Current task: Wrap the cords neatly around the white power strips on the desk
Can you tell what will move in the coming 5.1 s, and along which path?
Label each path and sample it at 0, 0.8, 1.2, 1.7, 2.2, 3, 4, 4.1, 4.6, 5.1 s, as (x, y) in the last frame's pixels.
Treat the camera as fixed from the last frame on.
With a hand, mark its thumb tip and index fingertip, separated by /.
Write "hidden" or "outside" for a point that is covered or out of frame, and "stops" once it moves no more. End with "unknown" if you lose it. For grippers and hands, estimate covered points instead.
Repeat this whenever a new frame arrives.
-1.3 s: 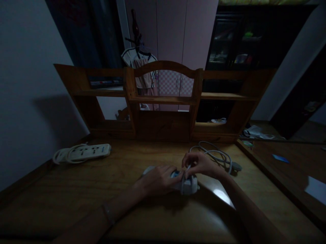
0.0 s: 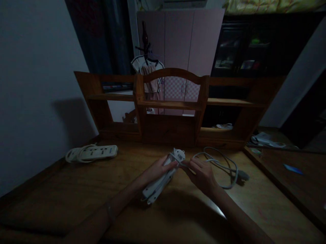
white power strip with grey cord: (163, 176) (181, 197) (167, 163) (162, 160) (169, 170) (180, 192) (163, 166) (160, 165) (162, 166) (164, 165)
left hand: (176, 162)/(177, 159) (185, 211)/(193, 192) (177, 156)/(175, 154) (167, 150)/(168, 150) (179, 160)/(179, 154) (191, 206)/(194, 189) (173, 155)/(174, 159) (169, 153)/(172, 158) (171, 153)/(171, 159) (174, 154)/(174, 159)
right hand: (184, 167)/(183, 165) (183, 176)/(187, 174) (186, 157)/(187, 168) (190, 159)/(189, 158) (190, 169)/(184, 162) (191, 181)/(190, 175) (184, 165)/(185, 170) (183, 166)/(186, 169) (187, 164)/(187, 165) (189, 170)/(183, 167)

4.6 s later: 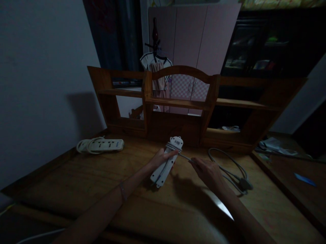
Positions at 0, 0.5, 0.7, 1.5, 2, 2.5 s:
white power strip with grey cord: (167, 163) (169, 162) (172, 163) (174, 164) (173, 163) (171, 165)
left hand: (176, 151)/(176, 157) (179, 152)/(178, 157) (184, 156)/(181, 151) (184, 153)/(183, 148) (187, 170)/(176, 142) (180, 168)/(176, 158)
right hand: (192, 163)/(192, 164) (193, 169)/(187, 165) stops

